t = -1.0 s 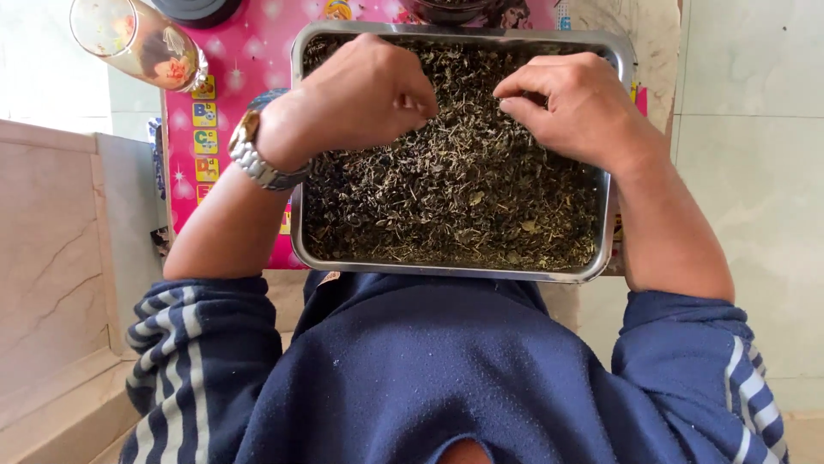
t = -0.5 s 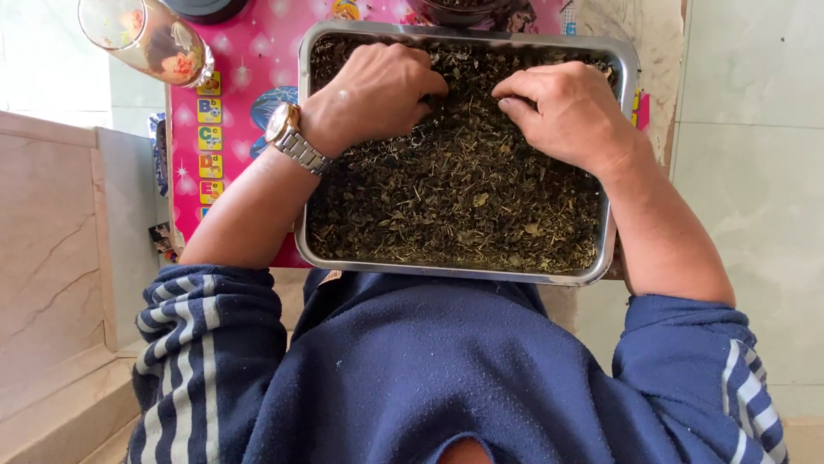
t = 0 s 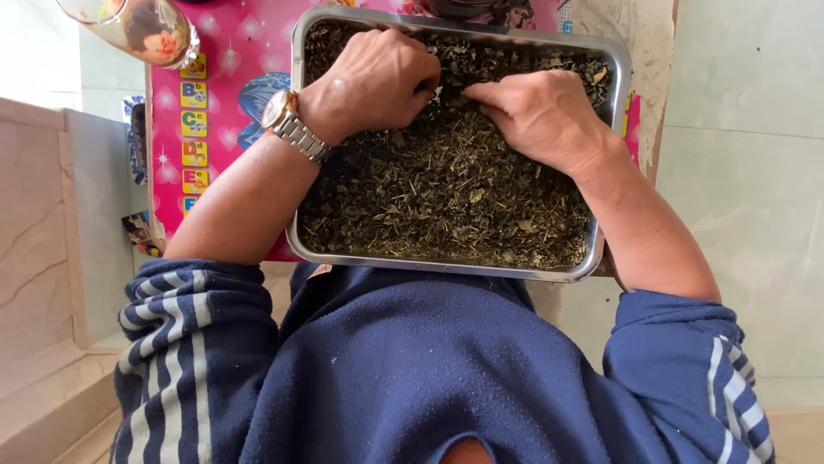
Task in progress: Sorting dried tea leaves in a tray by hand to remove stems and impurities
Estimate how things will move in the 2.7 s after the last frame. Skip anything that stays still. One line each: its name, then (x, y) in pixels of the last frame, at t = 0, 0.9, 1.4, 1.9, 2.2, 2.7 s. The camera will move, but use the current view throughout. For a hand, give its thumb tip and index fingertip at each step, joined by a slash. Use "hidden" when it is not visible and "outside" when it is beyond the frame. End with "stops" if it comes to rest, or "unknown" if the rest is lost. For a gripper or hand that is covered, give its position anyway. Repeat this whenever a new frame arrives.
pinch of dried tea stems: hidden (429, 172) (451, 117) (455, 5) hidden hidden
left hand: (419, 83)/(417, 89) (409, 142)/(398, 153) (450, 126)/(459, 129) (470, 18)/(462, 2) outside (452, 150)/(468, 84)
right hand: (480, 101)/(462, 93) (492, 86)/(493, 91) (490, 92)/(492, 91) (489, 92)/(485, 86) (502, 114)/(505, 101) (470, 153)/(466, 92)

